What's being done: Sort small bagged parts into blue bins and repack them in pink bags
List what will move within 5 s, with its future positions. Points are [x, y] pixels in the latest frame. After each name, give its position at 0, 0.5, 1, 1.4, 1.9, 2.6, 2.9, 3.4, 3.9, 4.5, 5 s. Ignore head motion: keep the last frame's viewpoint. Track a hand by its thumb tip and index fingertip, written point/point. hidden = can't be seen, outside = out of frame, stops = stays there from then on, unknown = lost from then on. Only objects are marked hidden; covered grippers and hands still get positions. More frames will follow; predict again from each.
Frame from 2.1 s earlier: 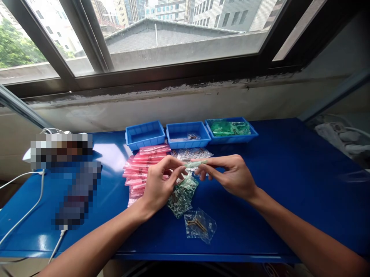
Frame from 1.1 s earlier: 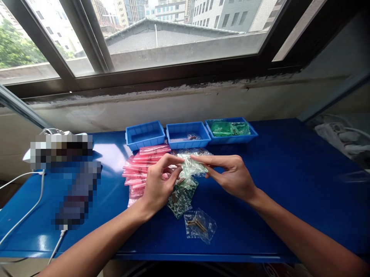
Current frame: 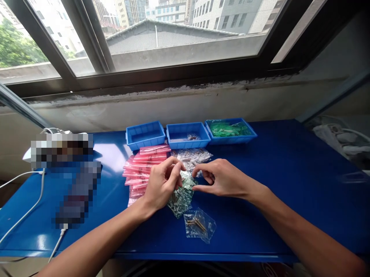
small green bag of parts: [186, 182] [188, 183] [193, 186] [201, 171] [192, 164] [193, 165] [192, 163] [192, 166] [191, 161] [198, 152] [239, 130]
left hand: [183, 163]/[185, 173] [185, 164]/[185, 174] [185, 165]/[186, 175] [190, 168]/[188, 170] [188, 165]/[183, 171] [184, 165]/[184, 165] [182, 165]/[185, 162] [188, 165]/[181, 171] [187, 165]/[183, 167] [182, 160]/[181, 164] [181, 160]/[181, 165]
right hand: [192, 188]/[195, 181] [192, 182]/[200, 183] [197, 180]/[201, 184] [200, 161]/[205, 165] [196, 166]/[194, 166] [197, 166]/[189, 160] [200, 166]/[191, 154] [195, 166]/[200, 180] [196, 164]/[187, 162] [204, 152]/[208, 165] [199, 166]/[197, 170]

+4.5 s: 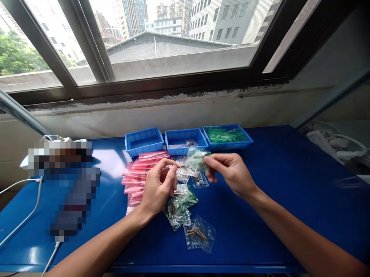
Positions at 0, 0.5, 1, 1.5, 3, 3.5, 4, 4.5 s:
small green bag of parts: [196, 159] [235, 137] stops
small green bag of parts: [185, 196] [185, 196] [185, 189] [188, 176] [191, 175] [189, 173] [190, 172] [211, 141]
left hand: [180, 166]/[179, 171] [180, 167]/[180, 172] [180, 167]/[180, 172] [187, 173]/[184, 179] [178, 174]/[186, 171] [187, 173]/[178, 182] [179, 172]/[185, 168] [183, 170]/[183, 181]
right hand: [202, 158]/[206, 171] [198, 173]/[196, 176] [193, 192]/[190, 192] [193, 175]/[196, 183] [200, 171]/[190, 167] [194, 172]/[206, 190] [197, 171]/[188, 164] [214, 145]/[214, 155]

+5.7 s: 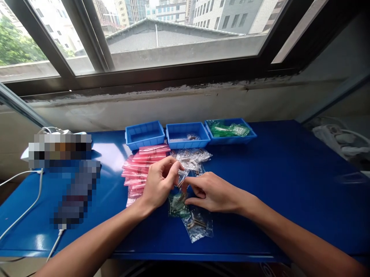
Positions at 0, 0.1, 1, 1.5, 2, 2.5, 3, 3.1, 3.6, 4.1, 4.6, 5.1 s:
small green bag of parts: [179, 205] [179, 200] [198, 173] [190, 165] [189, 165] [191, 163] [190, 165] [189, 167] [190, 160] [210, 137] [221, 123] [221, 123]
left hand: [182, 162]/[183, 172] [182, 162]/[182, 172] [191, 170]/[187, 175] [190, 164]/[180, 174] [189, 164]/[181, 172] [182, 165]/[185, 163] [187, 163]/[180, 173] [187, 162]/[179, 173] [184, 165]/[184, 163] [182, 161]/[183, 165] [185, 165]/[185, 171] [184, 164]/[184, 171]
right hand: [186, 204]/[184, 196] [187, 199]/[190, 195] [198, 169]/[207, 168] [192, 168]/[193, 173] [193, 166]/[193, 175] [198, 165]/[189, 157] [194, 164]/[199, 179] [193, 164]/[202, 181] [195, 164]/[189, 156] [212, 140]/[213, 147] [229, 135]/[223, 131] [192, 178]/[188, 170]

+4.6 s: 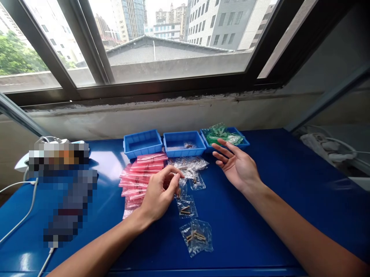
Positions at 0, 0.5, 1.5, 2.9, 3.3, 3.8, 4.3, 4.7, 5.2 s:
small clear bag of brass parts: hidden hidden [188, 174] [186, 174] [186, 176] [187, 175] [185, 174] [189, 146] [189, 146]
right hand: [225, 144]/[218, 140] [190, 187]/[186, 179] [190, 177]/[185, 175] [191, 176]/[184, 171] [193, 176]/[185, 166] [192, 175]/[187, 180] [189, 177]/[189, 185] [200, 154]/[192, 154] [192, 170]/[188, 169]

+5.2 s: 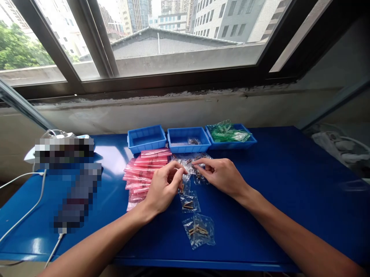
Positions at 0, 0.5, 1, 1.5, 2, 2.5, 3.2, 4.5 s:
small clear bag of brass parts: [195, 166] [191, 164] [189, 170] [189, 168] [189, 168] [189, 170] [196, 159] [194, 142]
left hand: [186, 168]/[186, 177] [188, 169]/[184, 165] [190, 170]/[186, 175] [183, 171]/[188, 166] [185, 169]/[187, 166] [188, 169]/[184, 175] [183, 165]/[184, 167] [184, 171]/[187, 175]
right hand: [195, 166]/[191, 164] [196, 163]/[196, 167] [192, 171]/[191, 177] [196, 170]/[188, 165] [197, 171]/[189, 167] [195, 169]/[191, 175] [200, 158]/[197, 163] [197, 163]/[196, 166]

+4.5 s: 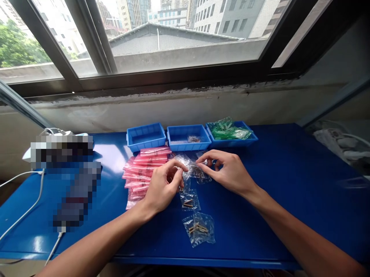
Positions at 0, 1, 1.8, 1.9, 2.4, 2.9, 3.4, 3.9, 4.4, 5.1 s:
small clear bag of brass parts: [194, 166] [189, 168] [191, 169] [190, 167] [191, 171] [189, 169] [188, 171] [195, 139] stops
left hand: [184, 169]/[187, 174] [190, 168]/[185, 174] [186, 169]/[187, 169] [184, 169]/[188, 165] [189, 169]/[186, 173] [189, 166]/[185, 168] [186, 164]/[182, 170] [185, 164]/[185, 168] [185, 167]/[186, 172] [190, 168]/[186, 174]
right hand: [198, 161]/[196, 164] [195, 165]/[191, 168] [196, 169]/[189, 165] [198, 168]/[191, 162] [195, 169]/[193, 173] [196, 167]/[189, 165] [192, 169]/[193, 177] [201, 155]/[194, 153] [196, 170]/[198, 166] [192, 172]/[193, 174]

